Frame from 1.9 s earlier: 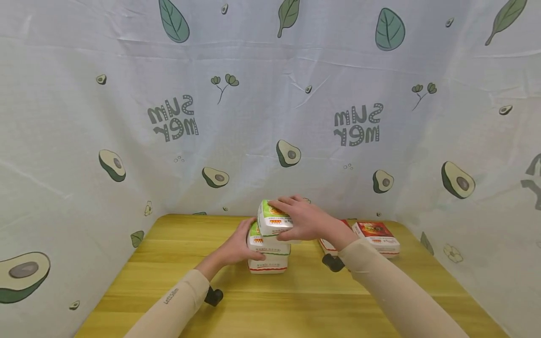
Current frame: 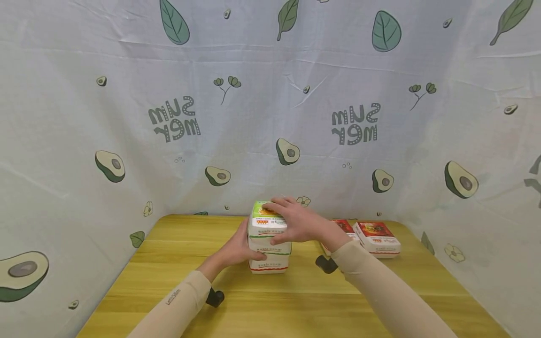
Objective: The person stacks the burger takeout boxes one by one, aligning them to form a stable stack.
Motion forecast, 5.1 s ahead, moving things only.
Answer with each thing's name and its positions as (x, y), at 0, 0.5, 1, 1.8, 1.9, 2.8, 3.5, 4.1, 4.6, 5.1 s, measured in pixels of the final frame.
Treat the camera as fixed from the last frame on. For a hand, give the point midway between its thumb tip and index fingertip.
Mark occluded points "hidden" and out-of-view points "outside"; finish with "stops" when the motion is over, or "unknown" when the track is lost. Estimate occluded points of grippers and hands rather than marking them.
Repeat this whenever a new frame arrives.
left hand: (274, 238) (277, 240) (277, 241) (268, 245) (268, 245) (266, 227) (269, 220) stops

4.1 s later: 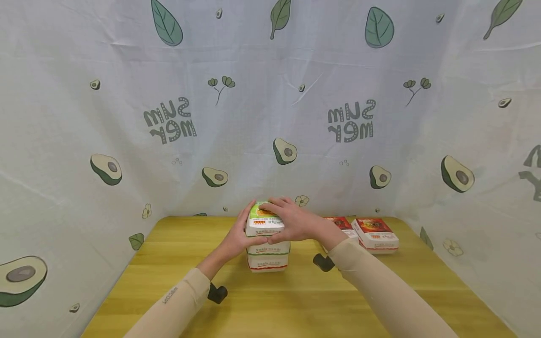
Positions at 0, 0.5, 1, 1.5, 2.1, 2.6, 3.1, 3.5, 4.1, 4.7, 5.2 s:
right hand: (273, 226) (273, 225) (280, 221) (296, 215) (317, 216) (325, 222) (330, 225) (332, 228) (334, 233) (335, 235) (337, 236)

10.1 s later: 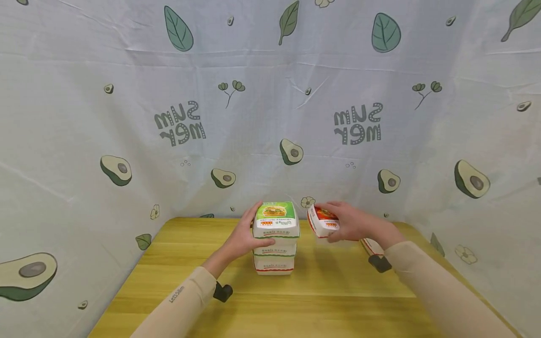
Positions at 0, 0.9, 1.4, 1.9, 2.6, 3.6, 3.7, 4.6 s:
red-topped burger box: (330, 223) (324, 206) (321, 202) (315, 199) (300, 198) (285, 201) stops
right hand: (330, 224) (328, 207) (324, 201) (318, 199) (304, 198) (288, 202) stops

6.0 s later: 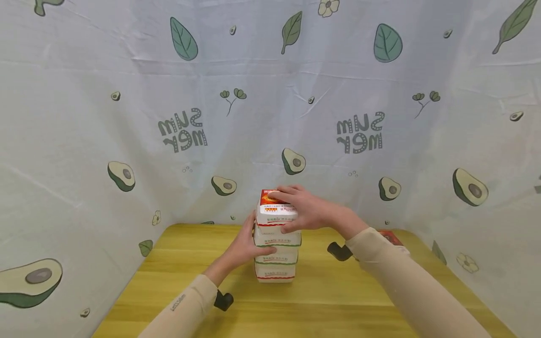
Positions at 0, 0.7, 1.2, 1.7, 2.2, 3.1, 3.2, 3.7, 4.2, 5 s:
left hand: (280, 229) (280, 230) (279, 229) (276, 217) (277, 218) (278, 215) (278, 214) (278, 214) (277, 209) (279, 206)

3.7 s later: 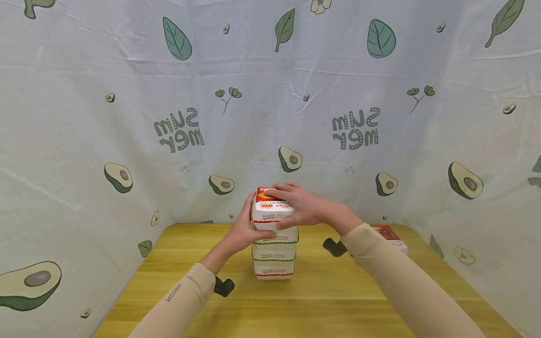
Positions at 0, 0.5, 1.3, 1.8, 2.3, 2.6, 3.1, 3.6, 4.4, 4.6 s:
right hand: (279, 211) (278, 210) (281, 210) (297, 201) (318, 195) (335, 197) (354, 206) (364, 217) (376, 232) (378, 234)

